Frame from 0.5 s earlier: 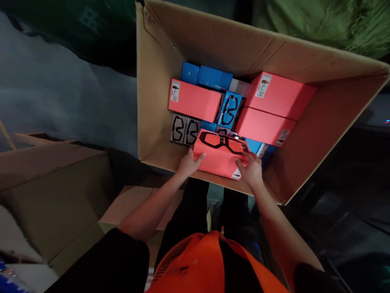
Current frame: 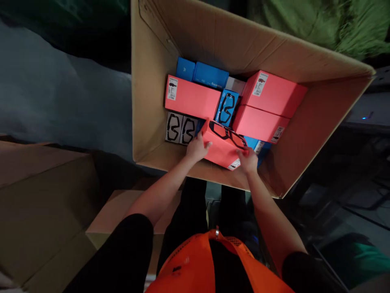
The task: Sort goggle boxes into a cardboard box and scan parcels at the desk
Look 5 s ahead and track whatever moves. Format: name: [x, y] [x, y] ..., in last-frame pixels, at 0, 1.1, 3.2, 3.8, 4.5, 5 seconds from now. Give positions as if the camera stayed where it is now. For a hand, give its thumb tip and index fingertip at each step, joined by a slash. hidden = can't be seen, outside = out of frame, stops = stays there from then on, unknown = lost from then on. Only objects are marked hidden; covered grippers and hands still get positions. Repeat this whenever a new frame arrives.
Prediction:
pink goggle box: [222, 146] [181, 136] hidden hidden hidden hidden
left hand: [206, 142]/[199, 133] [194, 140]/[182, 122] outside outside outside outside
right hand: [236, 150]/[240, 148] [203, 139]/[210, 132] outside outside outside outside

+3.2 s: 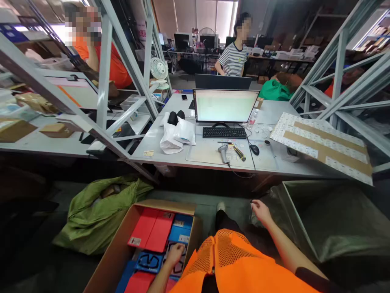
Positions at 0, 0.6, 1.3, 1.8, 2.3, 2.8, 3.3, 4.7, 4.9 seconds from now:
left hand: [188, 236]/[185, 237] [202, 149]/[198, 145] [201, 152]/[198, 147] [201, 152]/[198, 147] [203, 150]/[199, 146] stops
right hand: [252, 203]/[251, 202] [253, 148]/[258, 145] [250, 150]/[253, 144] [250, 150]/[253, 144] [258, 145]/[263, 142] [253, 145]/[257, 142] [251, 155]/[252, 157] [251, 148]/[257, 143] [252, 148]/[259, 144]

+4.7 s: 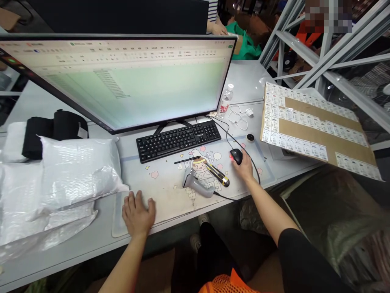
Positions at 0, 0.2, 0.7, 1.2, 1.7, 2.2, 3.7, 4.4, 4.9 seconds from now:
right hand: [235, 161]/[242, 149] [237, 161]/[244, 150] [231, 165]/[235, 154] [232, 161]/[234, 152] [232, 162]/[235, 153] [232, 162]/[234, 153] [236, 161]/[239, 152] stops

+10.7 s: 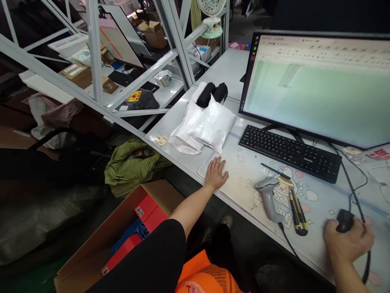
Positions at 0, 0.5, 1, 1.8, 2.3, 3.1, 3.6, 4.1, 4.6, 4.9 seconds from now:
white padded parcel with blue label: [213, 125] [213, 125] [211, 123] [209, 141] [209, 142] [215, 145] [205, 123] [209, 144] [218, 149] [218, 149]
white padded parcel: [186, 131] [186, 131] [186, 131] [186, 131] [186, 131] [195, 126] [186, 145] [194, 137] [200, 142] [200, 142]
left hand: [226, 172]/[224, 161] [214, 158]/[215, 156] [203, 134]/[203, 140] [197, 130]/[194, 140] [192, 132]/[186, 140] [183, 117]/[180, 114] [190, 130]/[192, 129] [195, 133]/[198, 130] [186, 98]/[185, 105] [193, 90]/[190, 89]
right hand: [330, 221]/[355, 215] [318, 224]/[331, 215] [216, 154]/[223, 147] [202, 137]/[210, 134] [212, 137]/[215, 137] [205, 148]/[219, 130] [199, 139]/[205, 119] [196, 165]/[200, 154] [208, 114]/[211, 118] [208, 91]/[217, 91]

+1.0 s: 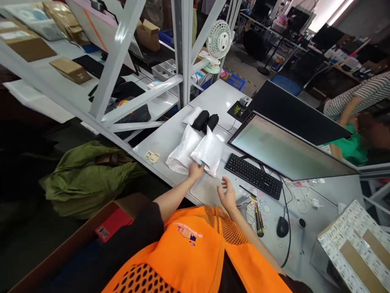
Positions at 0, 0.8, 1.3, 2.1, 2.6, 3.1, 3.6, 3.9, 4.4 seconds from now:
white padded parcel with blue label: [208, 151] [211, 171] [210, 171] [213, 172] [209, 156] [203, 166] [211, 172] stops
white padded parcel: [183, 152] [183, 152] [183, 152] [192, 149] [181, 165] [189, 158] [194, 163] stops
bunch of one white and two black glasses cases: [201, 120] [201, 120] [201, 120] [201, 120] [201, 120] [201, 120] [201, 120] [201, 120] [197, 113]
left hand: [205, 163]/[204, 168] [211, 169]/[204, 173] [206, 168]/[198, 172] [189, 146]/[183, 140] [193, 157]/[191, 153] [198, 160]/[197, 156] [190, 126]/[187, 132] [192, 115]/[188, 112] [185, 108]/[186, 110]
right hand: [220, 185]/[223, 177] [212, 172]/[217, 169] [218, 171]/[220, 171] [213, 179]/[221, 165] [212, 175]/[218, 161] [197, 188]/[200, 178] [214, 151]/[214, 152] [208, 123]/[214, 123] [199, 117]/[209, 115]

